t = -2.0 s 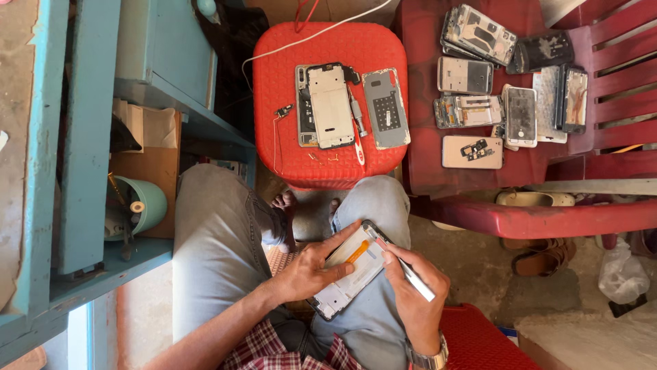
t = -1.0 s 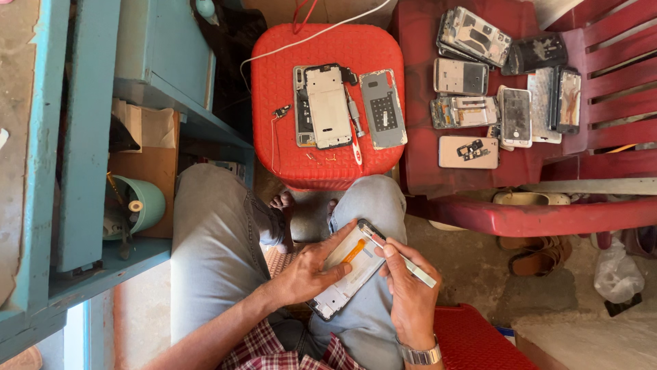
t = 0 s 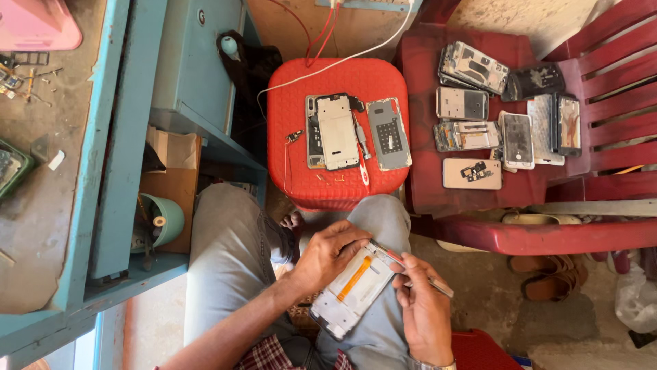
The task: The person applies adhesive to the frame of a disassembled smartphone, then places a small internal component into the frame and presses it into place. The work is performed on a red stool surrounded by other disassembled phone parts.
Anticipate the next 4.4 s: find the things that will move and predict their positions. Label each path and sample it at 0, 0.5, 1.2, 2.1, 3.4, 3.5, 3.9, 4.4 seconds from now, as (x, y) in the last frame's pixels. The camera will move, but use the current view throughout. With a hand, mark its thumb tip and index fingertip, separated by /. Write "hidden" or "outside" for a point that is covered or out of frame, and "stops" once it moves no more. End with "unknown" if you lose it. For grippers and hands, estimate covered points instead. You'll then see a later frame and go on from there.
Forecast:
phone display panel with orange flex cable: (355, 287) (353, 287) (350, 286) (393, 118) (393, 126) stops
metal craft knife: (419, 272) (416, 282) (365, 296) (413, 169) hidden hidden hidden hidden
white phone frame with black rim: (338, 132) (338, 132) (338, 132) (338, 132) (338, 132) (338, 132) (383, 132) (323, 119)
left hand: (366, 245)/(369, 235) (357, 241)/(357, 234) (360, 226)/(357, 221) (294, 179)/(295, 169) (305, 163)/(311, 160) (303, 166)/(312, 162) (330, 181)/(340, 176) (253, 123)/(256, 113)
right hand: (415, 262)/(405, 259) (401, 261)/(403, 276) (343, 313)/(361, 317) (403, 152)/(405, 150) (354, 134)/(371, 141) (355, 135)/(367, 140) (404, 139)/(415, 144) (358, 118)/(364, 113)

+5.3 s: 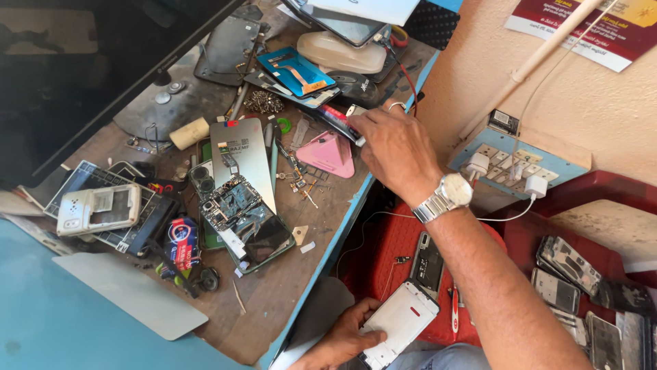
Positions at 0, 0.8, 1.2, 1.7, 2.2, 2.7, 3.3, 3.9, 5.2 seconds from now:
white phone frame with black rim: (398, 325) (394, 318) outside outside outside stops
red and black adhesive tube: (337, 119) (419, 140) (583, 354) outside outside outside outside outside outside
small black tube cap: hidden hidden hidden outside outside outside (404, 306) hidden (418, 321)
silver keypad phone: (357, 113) (367, 123) (371, 127) stops
left hand: (386, 336)/(389, 313) (383, 328)/(382, 306) outside/(436, 326) outside outside outside (393, 305)/(396, 291) (414, 315)/(419, 299) outside
right hand: (370, 144)/(353, 121) (453, 142)/(452, 134) outside outside outside outside outside outside outside

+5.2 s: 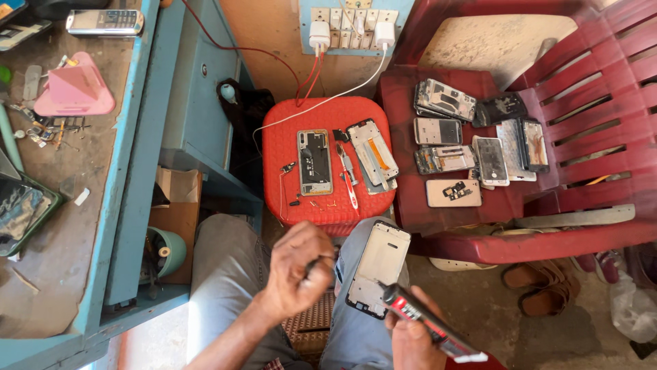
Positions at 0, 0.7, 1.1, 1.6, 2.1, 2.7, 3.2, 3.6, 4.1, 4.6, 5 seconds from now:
red and black adhesive tube: (431, 323) (394, 332) (376, 340) (376, 344) (374, 347) (376, 355) (369, 332) (378, 338) (381, 346) (379, 348) (392, 344)
left hand: (321, 262)/(324, 261) (358, 288)/(362, 278) (351, 301)/(351, 290) (355, 311)/(351, 299) (344, 308)/(349, 295) (336, 305)/(331, 297) (336, 327)/(342, 311) (343, 341)/(343, 326) (343, 328)/(343, 322) (331, 329)/(331, 330) (279, 298)/(278, 309)
right hand: (414, 323)/(418, 288) (397, 332)/(393, 302) (373, 361)/(370, 350) (381, 302)/(356, 306) (369, 316)/(358, 306) (366, 328)/(360, 309) (347, 337)/(358, 312) (353, 351)/(367, 323) (356, 363)/(365, 328) (356, 368)/(361, 330) (375, 355)/(375, 324)

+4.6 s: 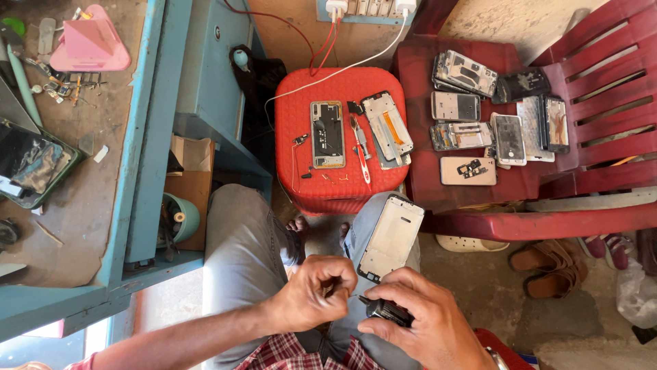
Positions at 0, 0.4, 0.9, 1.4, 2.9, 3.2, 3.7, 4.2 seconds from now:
red and black adhesive tube: (388, 312) (400, 310) (462, 326) (471, 324) (448, 312) (450, 309) (432, 292) (424, 275)
left hand: (340, 294)/(341, 295) (290, 264)/(289, 274) (319, 248)/(332, 248) (263, 264)/(280, 266) (178, 319)/(172, 327) (183, 309)/(191, 303) (284, 267)/(280, 264) (388, 241)/(378, 213)
right hand: (365, 330)/(371, 295) (384, 319)/(384, 291) (496, 288)/(464, 278) (505, 294)/(475, 281) (455, 293)/(449, 262) (464, 284)/(449, 263) (439, 284)/(435, 257) (431, 272)/(442, 236)

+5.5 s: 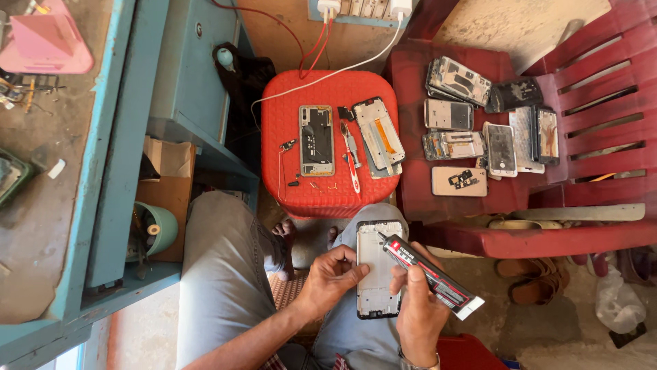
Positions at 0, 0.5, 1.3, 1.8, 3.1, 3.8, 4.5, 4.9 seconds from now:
red and black adhesive tube: (431, 275) (422, 278) (418, 276) (434, 276) (445, 276) (455, 279) stops
right hand: (415, 269)/(417, 248) (401, 267)/(408, 250) (396, 266)/(406, 249) (416, 267)/(419, 248) (429, 265)/(428, 250) (438, 267)/(435, 252) stops

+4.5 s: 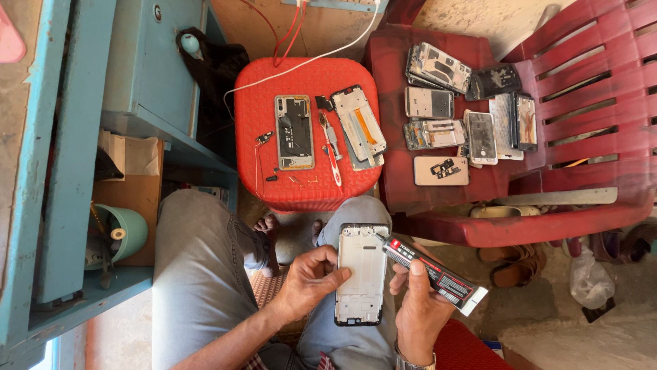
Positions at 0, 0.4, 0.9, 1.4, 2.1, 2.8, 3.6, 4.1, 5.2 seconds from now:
white phone frame with black rim: (361, 273) (362, 274) (362, 275) (362, 275) (364, 274) (365, 277) (364, 276) (367, 268) (353, 262)
red and black adhesive tube: (434, 274) (436, 277) (436, 272) (436, 271) (441, 278) (433, 274) (435, 277) (429, 262) (222, 254)
left hand: (346, 273)/(343, 272) (346, 273)/(342, 272) (347, 274)/(343, 273) (347, 274)/(343, 274) (348, 274)/(343, 273) (349, 275)/(345, 274) (348, 275)/(344, 274) (355, 267)/(349, 265) (246, 260)/(234, 222)
right hand: (416, 263)/(414, 246) (419, 265)/(416, 252) (421, 262)/(417, 248) (421, 260)/(416, 247) (427, 266)/(422, 252) (420, 264)/(415, 251) (419, 268)/(415, 254) (457, 260)/(428, 261) (297, 308)/(286, 304)

